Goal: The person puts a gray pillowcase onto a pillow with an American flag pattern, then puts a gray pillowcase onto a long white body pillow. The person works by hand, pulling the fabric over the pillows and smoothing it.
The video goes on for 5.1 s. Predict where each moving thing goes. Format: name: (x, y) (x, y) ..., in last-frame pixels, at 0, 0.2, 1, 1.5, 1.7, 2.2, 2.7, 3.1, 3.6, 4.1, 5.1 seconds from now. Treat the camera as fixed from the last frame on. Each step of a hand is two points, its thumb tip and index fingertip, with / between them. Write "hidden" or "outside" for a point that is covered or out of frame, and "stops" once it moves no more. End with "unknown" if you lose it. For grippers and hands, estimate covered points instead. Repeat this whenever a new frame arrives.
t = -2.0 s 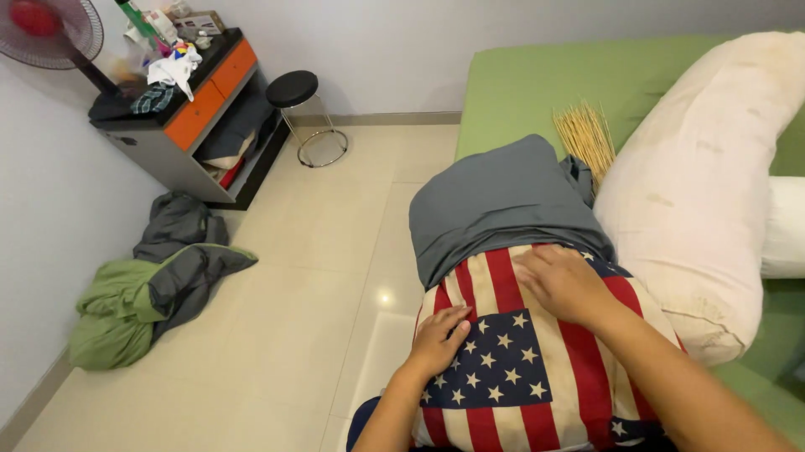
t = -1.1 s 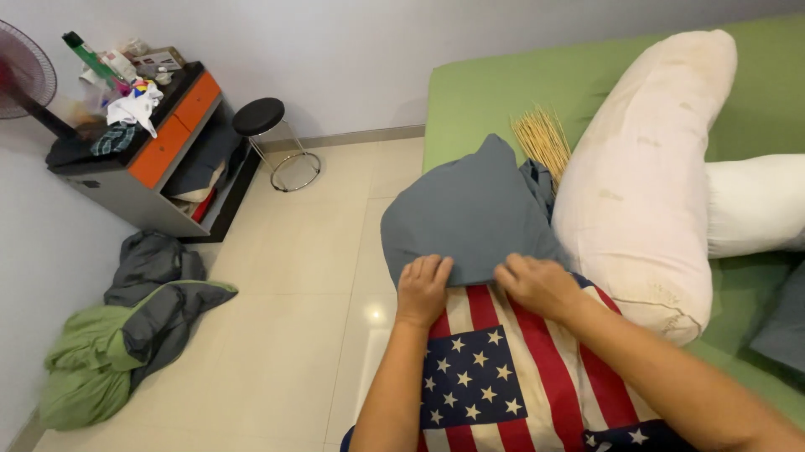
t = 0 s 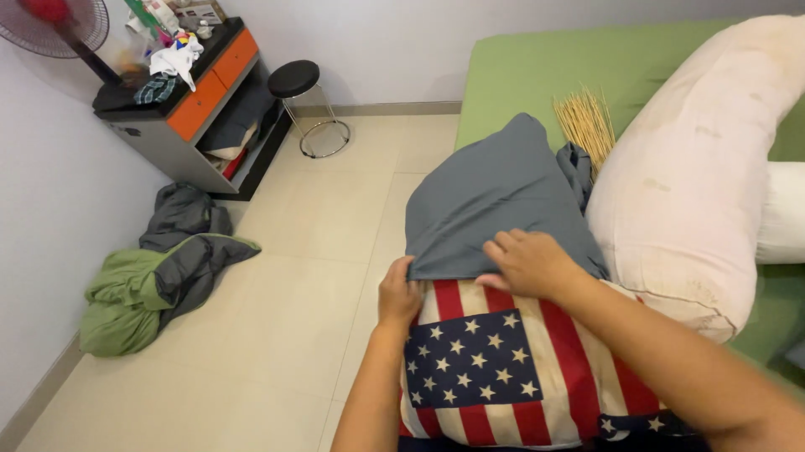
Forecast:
American flag pillow: (516, 354) (516, 354) (559, 291) (532, 258) (535, 265) (519, 294) (541, 329) (535, 347) (536, 334) (527, 325) (551, 289)
gray pillowcase: (497, 207) (502, 196) (514, 176) (473, 173) (470, 174) (505, 188) (503, 212) (497, 221) (502, 208) (501, 205) (504, 201)
left hand: (415, 274)/(415, 257) (427, 270)/(431, 256) (434, 238)/(425, 239) (442, 312)/(453, 292) (466, 323)/(480, 307) (470, 330)/(457, 327) (479, 328)/(449, 333) (475, 337)/(449, 339) (454, 320)/(426, 327) (533, 366)/(562, 336) (521, 328)/(542, 318)
right hand: (479, 276)/(496, 253) (515, 231)/(507, 214) (489, 305)/(483, 293) (542, 197)/(523, 181) (548, 194)/(525, 175) (490, 285)/(445, 280) (509, 362)/(484, 365) (473, 363)/(462, 353) (548, 345)/(522, 278) (557, 306)/(560, 258) (610, 359)/(621, 340)

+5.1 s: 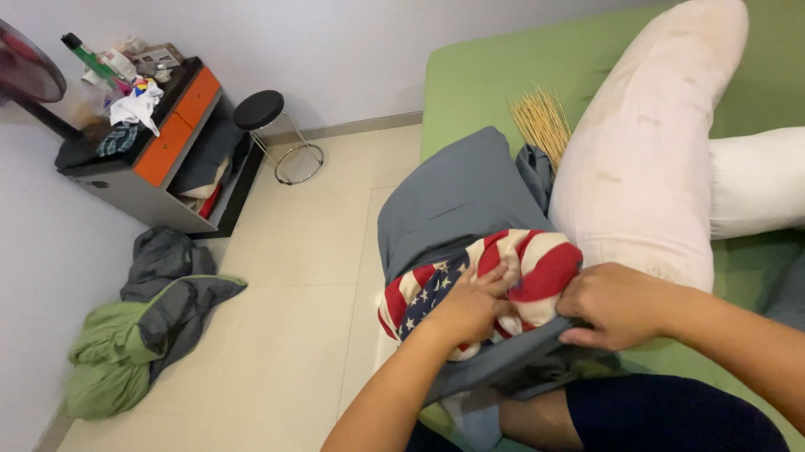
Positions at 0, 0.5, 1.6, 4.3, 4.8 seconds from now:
American flag pillow: (481, 289) (443, 277) (443, 277) hidden hidden
gray pillowcase: (459, 201) (479, 232) (476, 230) outside hidden
long gray body pillow cover: (535, 173) (535, 173) (535, 173) (509, 230) (497, 231)
left hand: (496, 322)/(515, 309) (411, 312)/(402, 321) (404, 274)/(405, 247) (514, 308)/(504, 299) (466, 352)/(463, 355)
right hand: (577, 342)/(587, 321) (564, 255)/(592, 255) (487, 253)/(488, 250) outside (494, 258)/(497, 252)

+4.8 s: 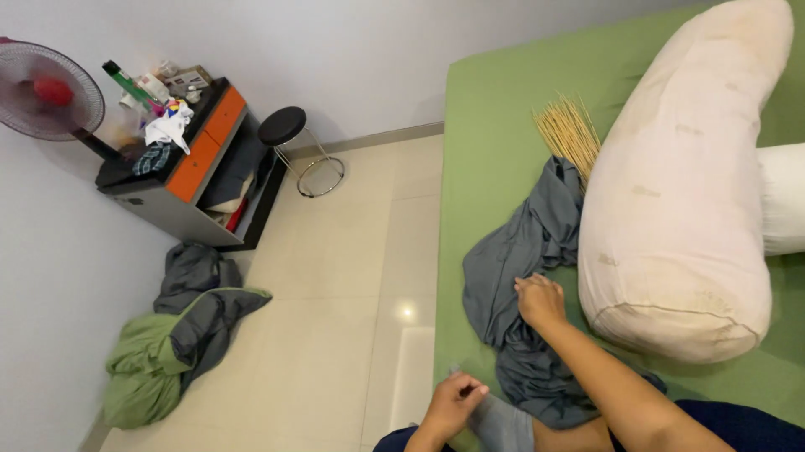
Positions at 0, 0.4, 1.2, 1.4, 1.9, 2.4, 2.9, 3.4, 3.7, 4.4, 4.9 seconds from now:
long gray body pillow cover: (516, 257) (488, 302) (481, 272) (499, 290) (497, 321) (520, 322) (481, 294) (457, 274) (465, 286) (476, 310) (477, 330)
left hand: (484, 387)/(481, 389) (454, 333)/(459, 321) (381, 312)/(393, 316) (408, 327)/(428, 327) (480, 386)/(472, 395) (490, 368)/(476, 339) (404, 296)/(408, 305) (308, 297)/(322, 301) (297, 315)/(317, 304) (433, 341)/(420, 318) (413, 345)/(423, 328)
right hand: (513, 286)/(516, 279) (477, 376)/(476, 375) (582, 229)/(583, 221) (585, 260)/(589, 247) (513, 280)/(513, 276) (547, 273)/(541, 278) (530, 232)/(511, 213) (559, 176)/(553, 164) (557, 193)/(550, 185) (530, 306)/(527, 287) (535, 310)/(538, 301)

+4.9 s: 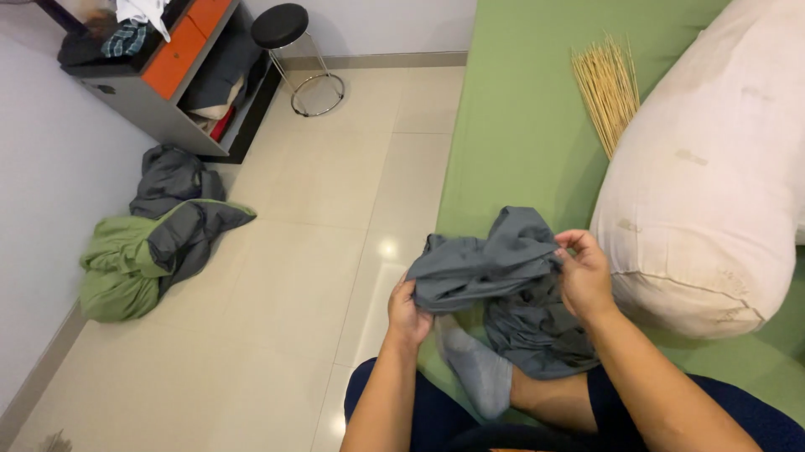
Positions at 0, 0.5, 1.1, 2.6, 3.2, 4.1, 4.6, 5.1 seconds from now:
long gray body pillow cover: (484, 266) (454, 292) (468, 293) (455, 332) (437, 298) (424, 313) (484, 282) (472, 256)
left hand: (416, 274)/(428, 259) (379, 265)/(386, 254) (416, 284)/(427, 267) (441, 316)/(444, 296) (379, 284)/(406, 270) (397, 292)/(411, 280) (413, 296)/(381, 254) (440, 225)/(449, 209)
right hand: (548, 252)/(552, 244) (529, 295)/(530, 274) (503, 282)/(496, 239) (470, 281)/(465, 273) (489, 281)/(480, 256) (463, 294)/(486, 241) (524, 231)/(505, 227) (529, 220)/(577, 179)

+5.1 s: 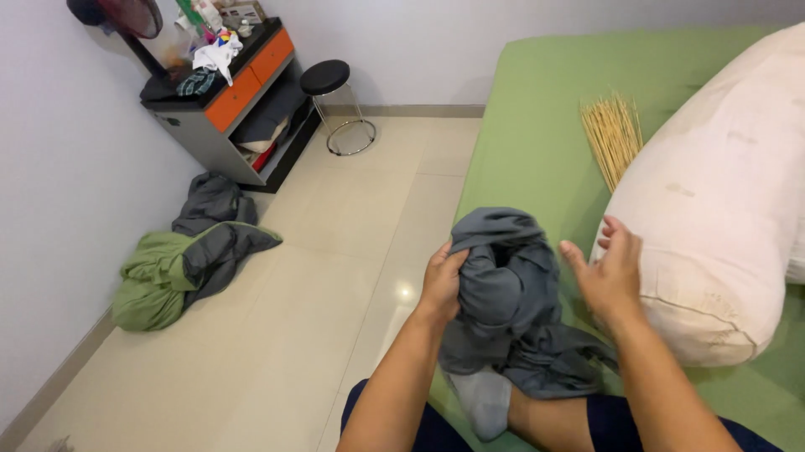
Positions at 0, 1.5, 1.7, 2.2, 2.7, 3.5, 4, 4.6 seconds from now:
long gray body pillow cover: (501, 282) (498, 307) (503, 298) (537, 304) (541, 310) (515, 315) (461, 287) (422, 307)
left hand: (472, 251)/(481, 237) (447, 281)/(457, 262) (451, 283)/(436, 261) (439, 293)/(441, 293) (511, 339)/(502, 325) (490, 324)/(485, 311) (346, 302)/(345, 307) (368, 321)/(352, 320)
right hand: (557, 254)/(604, 218) (535, 295)/(532, 273) (551, 281)/(547, 265) (601, 270)/(583, 261) (570, 292)/(575, 251) (550, 311)/(541, 273) (540, 235)/(552, 205) (460, 281)/(452, 243)

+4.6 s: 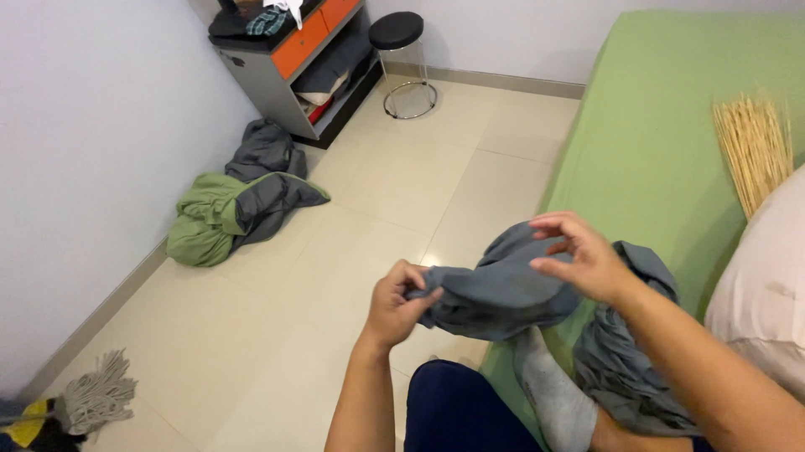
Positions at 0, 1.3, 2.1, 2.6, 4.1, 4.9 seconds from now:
long gray body pillow cover: (497, 289) (457, 266) (455, 276) (463, 284) (443, 281) (573, 284)
long stained white body pillow: (765, 276) (765, 276) (765, 276) (765, 276) (765, 276) outside
left hand: (437, 294)/(420, 290) (377, 310)/(381, 299) (404, 291)/(399, 284) (436, 280)/(427, 261) (364, 286)/(377, 278) (649, 301)/(670, 286)
right hand: (539, 267)/(537, 225) (483, 248)/(502, 238) (516, 241)/(523, 225) (487, 255)/(480, 241) (553, 273)/(533, 266) (707, 250)/(743, 224)

